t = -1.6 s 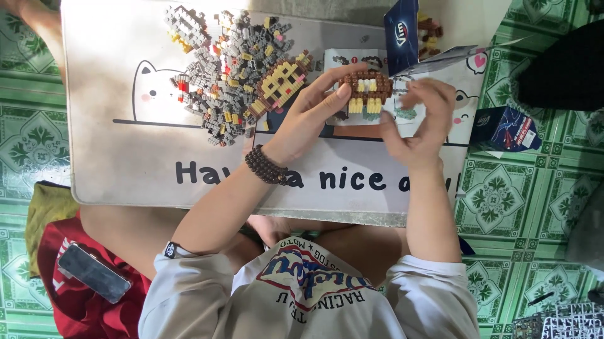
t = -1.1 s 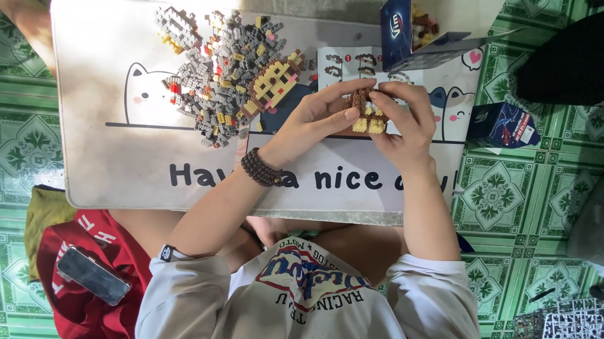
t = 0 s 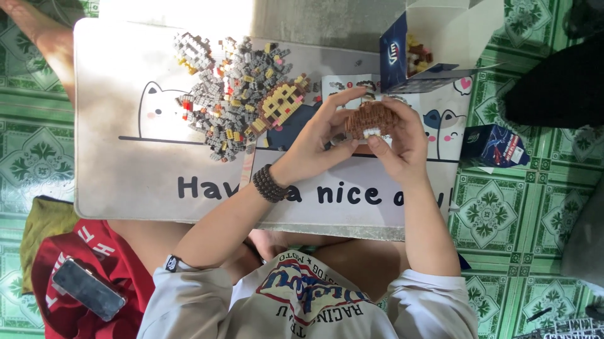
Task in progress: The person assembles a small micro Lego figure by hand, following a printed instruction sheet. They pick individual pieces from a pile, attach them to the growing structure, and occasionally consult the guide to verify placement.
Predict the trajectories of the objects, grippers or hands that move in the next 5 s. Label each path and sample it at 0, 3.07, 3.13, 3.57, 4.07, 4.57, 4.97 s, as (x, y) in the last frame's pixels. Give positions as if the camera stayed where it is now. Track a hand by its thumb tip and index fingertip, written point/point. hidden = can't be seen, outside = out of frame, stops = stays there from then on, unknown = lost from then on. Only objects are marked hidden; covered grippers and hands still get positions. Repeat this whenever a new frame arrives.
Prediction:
brown and yellow micro-brick figure: (370, 121) (447, 141) (447, 141) (447, 141) (352, 98) (346, 69) (351, 74)
black tweezers: hidden outside outside (372, 125) (308, 65) (288, 103) (295, 119)
left hand: (355, 142)/(362, 90) (324, 189)/(344, 181) (327, 182)/(348, 172) (368, 180)/(377, 142) (309, 60)/(330, 66) (312, 88)/(317, 82) (320, 106)/(316, 102)
right hand: (366, 138)/(384, 102) outside outside (392, 177)/(392, 162) (356, 106)/(385, 72) (331, 86)/(363, 43) (332, 94)/(372, 59)

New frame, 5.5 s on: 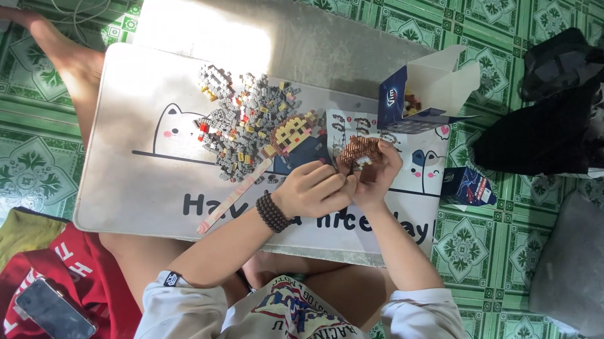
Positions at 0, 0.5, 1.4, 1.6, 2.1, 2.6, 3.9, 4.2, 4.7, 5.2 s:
brown and yellow micro-brick figure: (361, 154) (358, 155) (362, 168) (364, 169) (362, 172) (365, 159) (384, 160) (400, 155) (364, 165) (346, 167)
black tweezers: (340, 193) (337, 196) (315, 149) (315, 148) (310, 151) (327, 149) (332, 162) (330, 164) (311, 185) (311, 161)
small brown and white brick section: hidden hidden hidden hidden hidden hidden (342, 145) (337, 159) (343, 157) hidden
left hand: (356, 181)/(344, 189) (347, 178)/(350, 178) (327, 150)/(335, 156) (324, 149)/(332, 156) (319, 151)/(330, 158) (344, 160)/(337, 153) (340, 162)/(331, 156) (336, 167)/(328, 154) (331, 179)/(342, 177) (324, 155)/(332, 163)
right hand: (345, 192)/(379, 147) (344, 176)/(378, 148) (332, 178)/(373, 146) (334, 181)/(374, 148) (336, 184)/(375, 147) (333, 168)/(367, 138) (355, 184)/(395, 136) (390, 184)/(409, 127) (365, 191)/(365, 135) (343, 192)/(344, 151)

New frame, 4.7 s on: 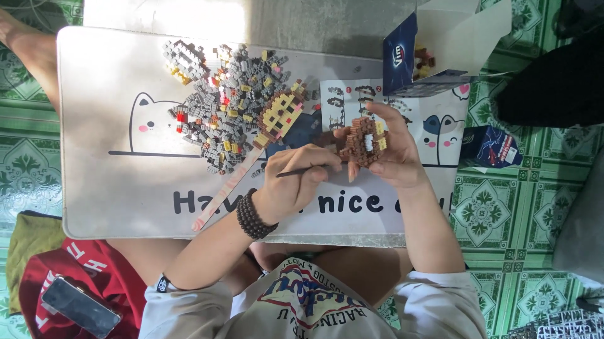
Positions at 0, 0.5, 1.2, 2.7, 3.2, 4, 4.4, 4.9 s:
brown and yellow micro-brick figure: (366, 140) (346, 143) (347, 145) (346, 145) (351, 145) stops
black tweezers: (302, 170) (303, 140) (300, 125) (309, 134) (307, 129) (310, 131) (323, 154) (322, 159)
left hand: (323, 164)/(339, 158) (318, 133)/(328, 140) (311, 120)/(327, 136) (325, 130)/(334, 146) (316, 124)/(332, 141) (333, 132)/(338, 137) (345, 151)/(348, 152) (346, 153)/(348, 159)
right hand: (370, 168)/(369, 101) (346, 169)/(345, 121) (347, 172)/(343, 124) (346, 174)/(343, 126) (348, 172)/(345, 124) (356, 170)/(345, 119) (364, 171)/(347, 123) (363, 172)/(346, 122)

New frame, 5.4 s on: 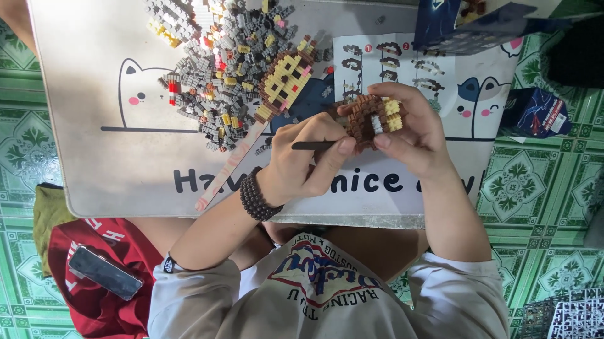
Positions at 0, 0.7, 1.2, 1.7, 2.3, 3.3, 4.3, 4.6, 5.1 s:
brown and yellow micro-brick figure: (375, 120) (372, 124) (373, 128) (374, 129) (374, 127) (367, 127) (366, 127) (377, 111) (397, 78)
black tweezers: (316, 145) (326, 182) (326, 186) (327, 188) (328, 190) (336, 183) (331, 188) (324, 156) (333, 70)
left hand: (349, 139)/(349, 147) (364, 153)/(365, 153) (371, 165)/(364, 158) (372, 168)/(364, 159) (369, 165)/(365, 158) (364, 150)/(365, 151) (363, 150)/(362, 153) (347, 132)/(348, 135) (337, 78)/(343, 60)
right hand: (372, 140)/(372, 92) (369, 140)/(368, 101) (373, 149)/(373, 104) (371, 145)/(367, 106) (377, 144)/(374, 103) (392, 118)/(370, 99) (375, 137)/(367, 108) (388, 105)/(380, 79) (420, 71)/(410, 42)

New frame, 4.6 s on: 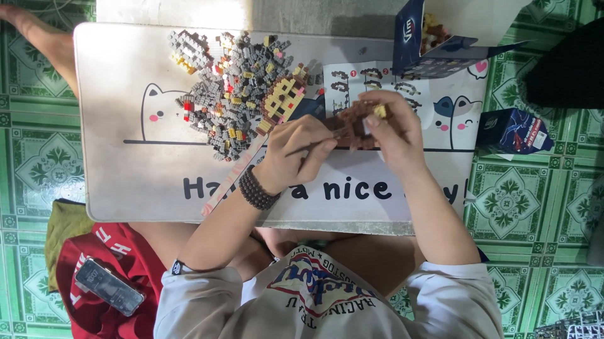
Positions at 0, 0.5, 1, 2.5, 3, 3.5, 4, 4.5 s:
brown and yellow micro-brick figure: (361, 123) (377, 96) (379, 97) (382, 108) (382, 112) (378, 89) (353, 103) (373, 93)
black tweezers: (310, 146) (317, 85) (325, 102) stops
small brown and white brick section: (333, 124) (333, 124) (341, 124) (346, 143) (346, 143) (348, 147) (328, 104) (334, 103)
left hand: (333, 136)/(334, 140) (325, 97)/(329, 82) (343, 139)/(335, 112) (347, 150)/(343, 130) (347, 150)/(345, 127) (354, 157)/(354, 130) (333, 115)/(332, 85) (335, 118)/(327, 88)
right hand: (370, 117)/(362, 97) (394, 89)/(385, 67) (398, 92)/(388, 66) (393, 103)/(383, 74) (395, 108)/(382, 82) (398, 95)/(392, 57) (367, 117)/(361, 73) (387, 99)/(389, 66)

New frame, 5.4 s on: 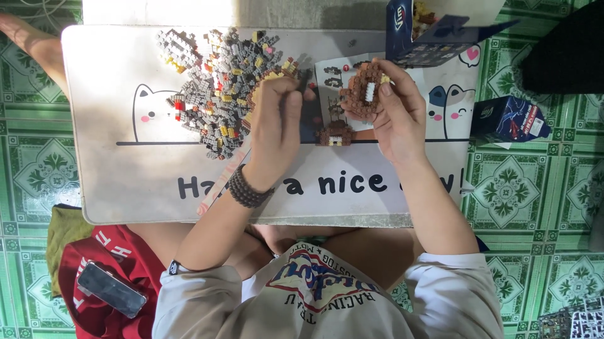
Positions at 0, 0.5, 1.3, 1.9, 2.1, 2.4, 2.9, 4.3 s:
brown and yellow micro-brick figure: (363, 91) (359, 99) (341, 110) (341, 110) (339, 110) (340, 112) stops
black tweezers: (304, 81) (301, 105) (316, 150) (309, 150) (312, 149) hidden hidden hidden
left hand: (298, 95)/(300, 89) (312, 109)/(310, 102) (337, 126)/(330, 133) (333, 127)/(327, 132) (334, 125)/(328, 132) (330, 123)/(328, 129) (330, 124)/(327, 129) (330, 128)/(328, 135)
right hand: (385, 89)/(377, 63) (379, 94)/(367, 70) (359, 103)/(347, 84) (358, 101)/(346, 81) (356, 105)/(345, 85) (356, 105)/(345, 85) (360, 103)/(348, 84) (348, 115)/(341, 93)

